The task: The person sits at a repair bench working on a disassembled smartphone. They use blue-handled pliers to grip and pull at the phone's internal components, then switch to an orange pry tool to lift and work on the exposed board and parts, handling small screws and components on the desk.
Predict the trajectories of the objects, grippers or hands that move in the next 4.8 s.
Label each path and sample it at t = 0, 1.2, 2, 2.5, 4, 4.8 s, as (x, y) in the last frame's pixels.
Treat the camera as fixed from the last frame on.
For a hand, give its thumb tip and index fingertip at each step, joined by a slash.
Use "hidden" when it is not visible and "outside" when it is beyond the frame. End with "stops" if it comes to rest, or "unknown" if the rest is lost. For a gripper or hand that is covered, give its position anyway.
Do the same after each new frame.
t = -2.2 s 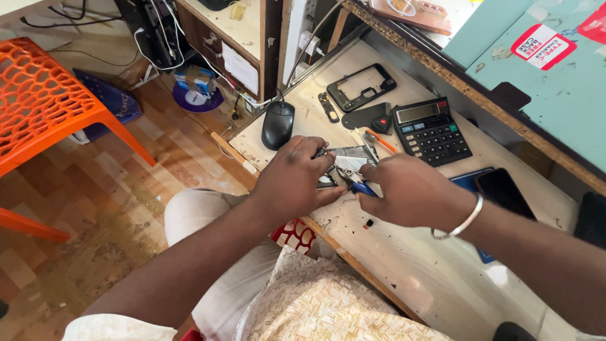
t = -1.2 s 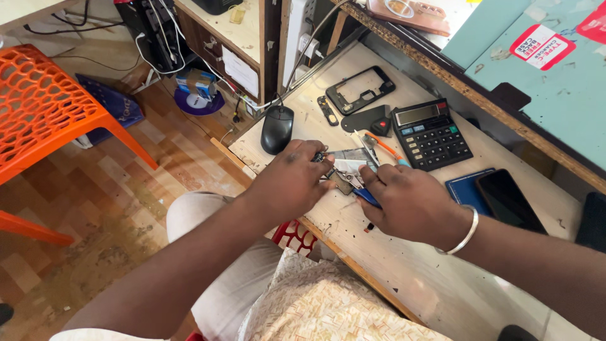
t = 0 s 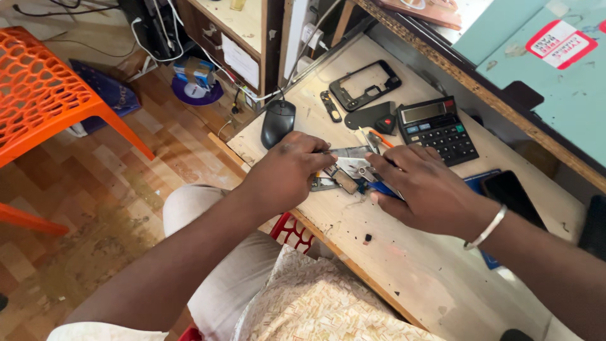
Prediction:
blue-handled pliers: (367, 176) (361, 171) (358, 172) (363, 170) (364, 168) (411, 124)
phone circuit board: (343, 179) (342, 174) (342, 176) (345, 176) (351, 175) (345, 150)
grey phone chassis: (343, 167) (338, 167) (337, 168) (339, 167) (343, 165) (359, 187)
left hand: (313, 170)/(334, 160) (313, 166)/(333, 159) (314, 167)/(333, 159) (321, 170)/(334, 160) (328, 171)/(339, 160) (336, 162)/(328, 157)
right hand: (376, 200)/(370, 157) (356, 188)/(368, 161) (360, 187)/(371, 158) (362, 189)/(365, 157) (370, 188)/(373, 153) (405, 135)/(403, 101)

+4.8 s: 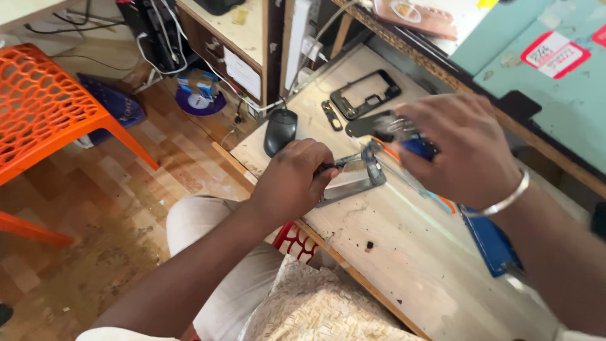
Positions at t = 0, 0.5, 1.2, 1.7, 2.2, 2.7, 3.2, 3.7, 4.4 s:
blue-handled pliers: (407, 135) (376, 163) (366, 163) (369, 165) (371, 165) (369, 170) (374, 176) (398, 151) (363, 158)
phone circuit board: (345, 161) (333, 130) (345, 139) (351, 138) (352, 140) (347, 145) (343, 143) (339, 145) (328, 137)
silver phone battery: (345, 182) (346, 175) (347, 182) (348, 181) (351, 184) (355, 192) (359, 185) (357, 180) (356, 178)
left hand: (336, 172)/(327, 168) (334, 145)/(322, 148) (337, 149)/(339, 145) (344, 153)/(345, 134) (352, 159)/(351, 136) (348, 157)/(355, 144) (348, 154)/(351, 141) (344, 151)/(343, 136) (329, 134)/(336, 125)
right hand: (402, 146)/(399, 113) (364, 183)/(357, 169) (357, 174)/(371, 142) (359, 173)/(376, 143) (364, 176)/(380, 153) (363, 183)/(372, 171) (365, 192)/(374, 160) (415, 135)/(369, 151) (371, 191)/(389, 137)

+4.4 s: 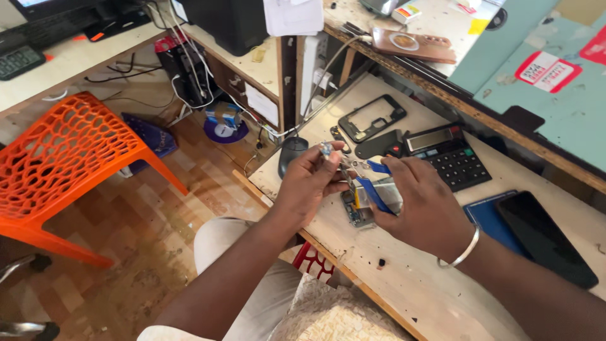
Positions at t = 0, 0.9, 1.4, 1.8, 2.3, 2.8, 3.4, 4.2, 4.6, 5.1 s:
phone circuit board: (335, 159) (340, 162) (342, 164) (346, 164) stops
silver phone battery: (364, 196) (376, 196) (378, 197) (367, 199) (365, 199) (364, 199) (370, 202) (377, 205) (371, 205) (365, 205)
left hand: (335, 157)/(342, 147) (323, 147)/(340, 148) (331, 149)/(345, 151) (337, 154)/(347, 156) (329, 153)/(346, 152) (329, 152)/(344, 153) (335, 152)/(347, 159) (327, 153)/(347, 157) (341, 153)/(347, 163) (340, 155)/(348, 162)
right hand: (375, 208)/(388, 157) (377, 216)/(389, 167) (374, 214)/(390, 167) (372, 204)/(395, 167) (370, 204)/(385, 185) (370, 201)/(381, 178) (366, 203)/(386, 173) (373, 196)/(372, 192) (367, 200)/(386, 170) (367, 199)/(388, 192)

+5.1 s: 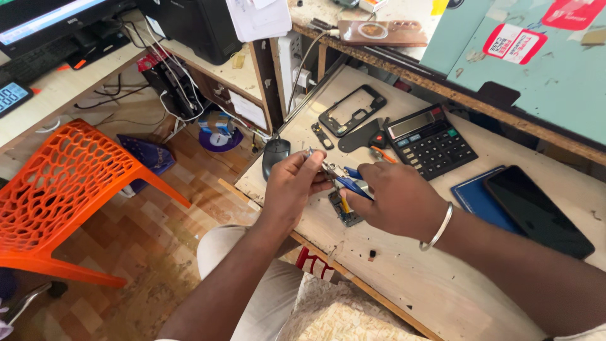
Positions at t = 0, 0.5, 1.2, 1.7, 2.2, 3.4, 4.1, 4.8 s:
blue-handled pliers: (344, 178) (348, 174) (345, 175) (348, 175) (349, 176) (349, 176) (351, 177) (360, 178)
phone circuit board: (324, 166) (324, 167) (323, 165) (326, 167) (328, 168) (325, 164) (325, 166) (334, 177)
silver phone battery: (347, 201) (356, 201) (347, 204) (350, 201) hidden hidden hidden (380, 210)
left hand: (316, 155)/(326, 160) (310, 155)/(327, 157) (309, 153)/(324, 155) (314, 156)/(327, 156) (323, 162)/(330, 157) (328, 172)/(331, 154) (332, 180)/(331, 153) (320, 181)/(336, 161)
right hand: (346, 195)/(367, 186) (350, 192)/(355, 185) (348, 197)/(364, 163) (351, 197)/(370, 158) (350, 196)/(372, 161) (352, 201)/(373, 178) (355, 195)/(375, 163) (366, 195)/(358, 180)

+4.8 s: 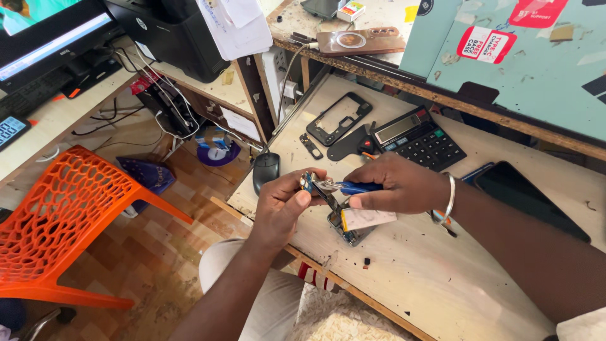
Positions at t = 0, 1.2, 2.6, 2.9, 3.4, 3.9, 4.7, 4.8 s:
blue-handled pliers: (347, 188) (354, 154) (367, 190) (363, 196) (365, 199) (361, 196) stops
phone circuit board: (320, 189) (334, 176) (338, 186) (342, 187) (345, 186) (341, 186) stops
silver phone battery: (367, 218) (351, 215) (344, 215) (346, 217) (346, 216) (343, 216) stops
left hand: (306, 193)/(322, 172) (322, 196)/(324, 164) (327, 197)/(328, 192) (329, 202)/(332, 195) (328, 208)/(332, 201) (327, 200)/(331, 197) (324, 197)/(327, 193) (325, 196)/(328, 193)
right hand: (353, 204)/(346, 188) (350, 168)/(354, 157) (380, 210)/(366, 172) (374, 216)/(362, 179) (370, 217)/(364, 186) (368, 210)/(361, 183) (359, 218)/(367, 191) (360, 220)/(365, 193)

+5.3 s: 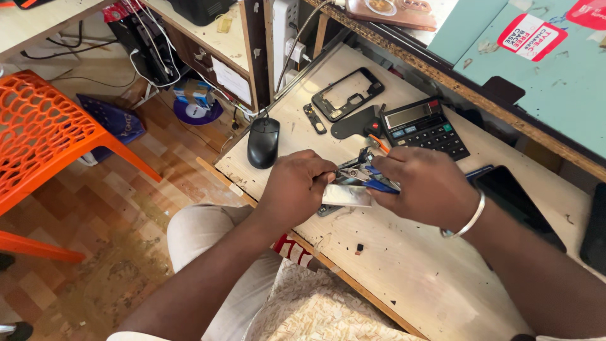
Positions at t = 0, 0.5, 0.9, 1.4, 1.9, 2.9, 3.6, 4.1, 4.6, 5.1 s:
blue-handled pliers: (369, 177) (374, 174) (373, 175) (379, 159) (366, 174) (347, 182) (344, 183) (348, 181) (349, 180) (377, 146)
phone circuit board: (350, 164) (351, 166) (351, 172) (342, 155) (321, 130) (332, 138) (327, 138) (332, 140) (323, 135) (312, 120)
silver phone battery: (347, 195) (349, 198) (348, 201) (342, 200) (335, 191) hidden hidden hidden (336, 171) (356, 184)
left hand: (332, 173)/(335, 170) (335, 175)/(338, 172) (334, 176)/(336, 174) (329, 165)/(326, 162) (317, 151)/(313, 148) (327, 162)/(329, 151) (325, 158)/(326, 153) (323, 159)/(321, 153) (326, 153)/(325, 144) (352, 154)/(316, 146)
right hand: (374, 197)/(376, 167) (381, 190)/(377, 158) (384, 194)/(378, 161) (380, 178)/(384, 140) (379, 159)/(349, 176) (363, 168)/(334, 193) (358, 170)/(327, 193) (363, 168)/(338, 187) (366, 170)/(338, 185) (389, 139)/(358, 152)

